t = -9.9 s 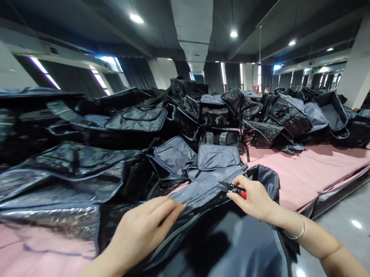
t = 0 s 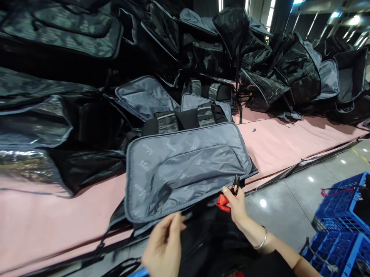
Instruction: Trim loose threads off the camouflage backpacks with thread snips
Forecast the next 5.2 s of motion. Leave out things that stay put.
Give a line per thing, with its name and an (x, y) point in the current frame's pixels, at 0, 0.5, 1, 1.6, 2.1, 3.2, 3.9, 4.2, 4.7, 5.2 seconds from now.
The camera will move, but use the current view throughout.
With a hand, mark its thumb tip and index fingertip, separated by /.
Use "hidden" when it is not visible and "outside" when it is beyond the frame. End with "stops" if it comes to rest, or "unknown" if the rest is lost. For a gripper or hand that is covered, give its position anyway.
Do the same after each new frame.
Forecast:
camouflage backpack with gray lining: (186, 169) (184, 167) (182, 166) (182, 165) (182, 166) (179, 167) (181, 167) (176, 168) (174, 170) (170, 165)
red-handled thread snips: (234, 189) (231, 199) (222, 203) (222, 200) (223, 200) (231, 196) (227, 189) (223, 189) (219, 189) (251, 175)
left hand: (179, 214)/(172, 210) (202, 203)/(203, 206) (203, 204)/(203, 205) (203, 204)/(203, 205) (202, 204)/(202, 205) (192, 202)/(192, 207) (205, 195)/(200, 202) (204, 197)/(200, 201) (202, 199)/(199, 199) (192, 193)/(188, 200)
right hand: (224, 188)/(228, 193) (227, 201)/(225, 195) (221, 209)/(219, 201) (221, 207)/(220, 201) (223, 204)/(220, 205) (229, 200)/(227, 187) (229, 191)/(226, 187) (224, 190)/(223, 186) (220, 189)/(220, 187) (249, 175)/(249, 172)

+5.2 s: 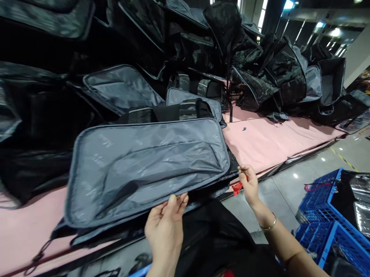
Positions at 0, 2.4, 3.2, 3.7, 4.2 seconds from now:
camouflage backpack with gray lining: (153, 165) (165, 167) (187, 196) (189, 193) (192, 191)
red-handled thread snips: (240, 174) hidden (242, 181) (247, 177) (250, 177)
left hand: (179, 195)/(174, 202) (150, 217)/(148, 223) (89, 270)/(101, 258) (103, 264)/(114, 258) outside/(101, 266)

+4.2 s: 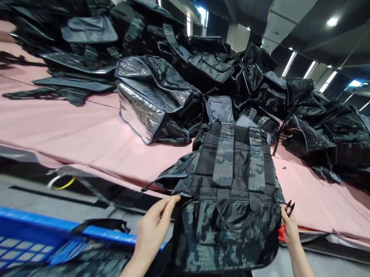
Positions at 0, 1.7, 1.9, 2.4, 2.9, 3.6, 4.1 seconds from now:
camouflage backpack with gray lining: (231, 192) (227, 170) (227, 170) (228, 168) (213, 165) (216, 168) (224, 177)
red-handled thread snips: (288, 212) (277, 202) (278, 199) (291, 212) (269, 233) (263, 221) (267, 221)
left hand: (180, 200)/(181, 198) (235, 218)/(243, 207) (242, 203)/(246, 197) (230, 190)/(232, 190) (178, 202)/(164, 196) (253, 219)/(254, 236) (220, 230)/(219, 238)
right hand: (281, 208)/(280, 207) (272, 200)/(274, 199) (273, 196)/(274, 198) (286, 210)/(288, 212) (261, 225)/(262, 220) (255, 217)/(257, 218) (258, 215)/(263, 214)

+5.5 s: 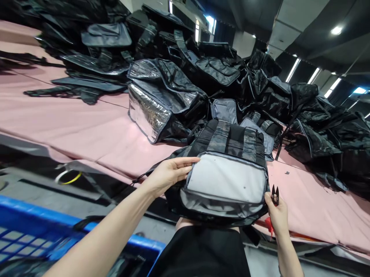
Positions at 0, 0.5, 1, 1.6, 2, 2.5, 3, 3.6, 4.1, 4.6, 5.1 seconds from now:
camouflage backpack with gray lining: (224, 171) (227, 172) (221, 181) (222, 169) (218, 170) (219, 171) (221, 170) (227, 169) stops
red-handled thread snips: (275, 199) (275, 197) (286, 207) (249, 217) (219, 214) (217, 216) (226, 214) (227, 218) (260, 216) (252, 236) (251, 233)
left hand: (197, 169)/(199, 161) (200, 169)/(199, 161) (185, 174)/(185, 175) (208, 213)/(209, 205) (209, 225)/(207, 217) (208, 226)/(208, 221) (208, 226)/(202, 220) (213, 226)/(208, 223) (217, 228)/(214, 212) (233, 224)/(227, 219) (235, 232)/(234, 227)
right hand: (266, 194)/(264, 196) (266, 193)/(265, 198) (276, 200)/(267, 206) (248, 221)/(245, 212) (222, 215)/(217, 210) (222, 216)/(216, 212) (227, 215)/(222, 212) (229, 220)/(225, 216) (258, 219)/(257, 213) (248, 240)/(249, 230) (250, 237)/(249, 233)

